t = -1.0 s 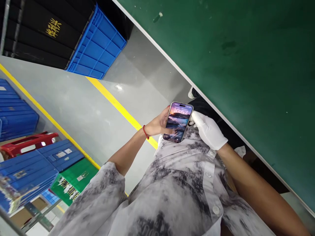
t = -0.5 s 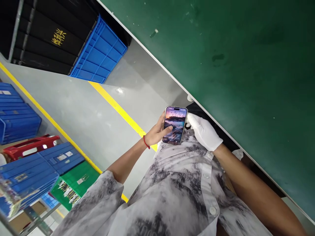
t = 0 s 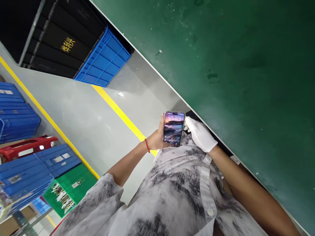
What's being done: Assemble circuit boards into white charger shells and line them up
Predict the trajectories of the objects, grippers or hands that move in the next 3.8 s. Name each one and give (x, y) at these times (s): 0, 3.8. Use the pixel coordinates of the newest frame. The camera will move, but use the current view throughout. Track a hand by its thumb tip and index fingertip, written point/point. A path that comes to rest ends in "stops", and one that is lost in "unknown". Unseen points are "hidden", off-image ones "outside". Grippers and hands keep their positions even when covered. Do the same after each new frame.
left hand: (174, 145)/(160, 113) (170, 114)/(172, 123)

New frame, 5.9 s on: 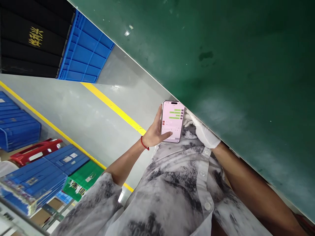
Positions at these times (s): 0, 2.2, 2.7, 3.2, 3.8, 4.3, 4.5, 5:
smartphone: (173, 121) (174, 121) (173, 121) (174, 128) (181, 131) (186, 119) (187, 128) (177, 132)
left hand: (175, 133)/(158, 103) (182, 141)/(160, 104) (182, 143)/(163, 104) (160, 111)/(183, 114) (188, 103)/(192, 119) (201, 126)/(186, 112) (192, 143)/(181, 122) (192, 140)/(182, 124)
right hand: (188, 112)/(187, 124) (188, 117)/(185, 127) (188, 114)/(185, 126) (189, 124)/(183, 119) unknown

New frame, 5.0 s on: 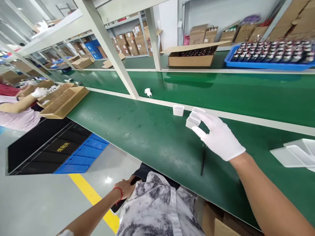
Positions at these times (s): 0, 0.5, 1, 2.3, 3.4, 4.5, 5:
white charger shell: (178, 110) (178, 110) (178, 110) (164, 122) (175, 138) stops
circuit board with white plug: (148, 92) (148, 92) (148, 92) (154, 85) (175, 122) (177, 135) (176, 136)
left hand: (145, 182)/(142, 174) (141, 176)/(139, 177) (139, 180)/(143, 171) (163, 134)/(167, 118) (172, 153)/(174, 134) (179, 149)/(181, 137) (179, 147)/(181, 136)
right hand: (193, 126)/(190, 119) (196, 129)/(195, 122) (190, 129)/(189, 121) (165, 96)/(169, 96) (195, 131)/(192, 133) (185, 141)/(184, 139) unknown

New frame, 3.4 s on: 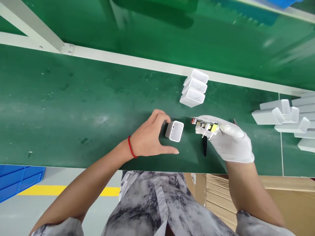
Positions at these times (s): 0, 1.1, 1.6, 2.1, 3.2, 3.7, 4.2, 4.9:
white charger shell: (175, 131) (174, 131) (174, 131) (173, 132) (183, 128) stops
circuit board with white plug: (206, 127) (181, 127) (178, 126) (175, 124) stops
left hand: (175, 150)/(171, 122) (180, 141)/(180, 123) (180, 139)/(180, 123) (180, 137)/(179, 123) (178, 132)/(179, 123) (178, 132)/(177, 125) (175, 132)/(177, 126) (174, 132)/(176, 123)
right hand: (215, 121)/(198, 119) (194, 135)/(192, 131) unknown

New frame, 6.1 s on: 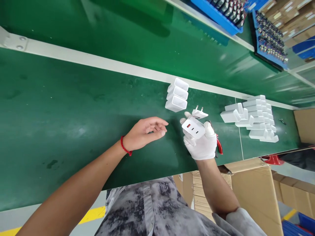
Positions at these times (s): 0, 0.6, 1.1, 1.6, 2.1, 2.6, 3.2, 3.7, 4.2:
white charger shell: (193, 128) (221, 79) (197, 54) (233, 69) stops
circuit board with white plug: (199, 114) (233, 64) (197, 41) (236, 60) stops
white charger shell: (176, 104) (176, 104) (176, 104) (176, 104) (171, 108) (166, 123) (156, 127) (153, 126) (152, 127)
circuit board with white plug: hidden outside outside outside outside outside outside outside (116, 43)
left hand: (166, 134)/(168, 126) (168, 131)/(168, 132) (166, 131)/(167, 131) (170, 126)/(169, 111) (171, 113)/(170, 114) (165, 136)/(170, 114) (158, 136)/(159, 118) (155, 136)/(153, 117) (153, 137)/(153, 117)
right hand: (203, 119)/(184, 112) (210, 76)/(220, 62) (186, 67)/(197, 48) (192, 109)/(190, 100) (192, 109)/(191, 100) (190, 110)/(192, 100) (190, 110)/(190, 99) (138, 67)/(129, 54) (126, 55)/(120, 33)

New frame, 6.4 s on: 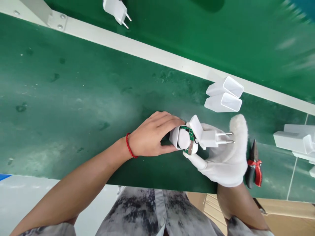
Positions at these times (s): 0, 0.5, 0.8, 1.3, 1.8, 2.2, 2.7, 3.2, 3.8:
white charger shell: (175, 137) (175, 137) (175, 138) (178, 140) (189, 140) (189, 140) (189, 139) (191, 140) (187, 139)
circuit board with white plug: hidden hidden hidden (184, 136) (202, 157) (196, 165) (185, 151) (187, 153) (191, 158)
left hand: (182, 144)/(186, 127) (182, 146)/(186, 128) (181, 145)/(186, 129) (181, 148)/(185, 126) (194, 140)/(196, 123) (180, 143)/(185, 134) (182, 144)/(185, 135) (183, 144)/(184, 135) (180, 142)/(182, 134)

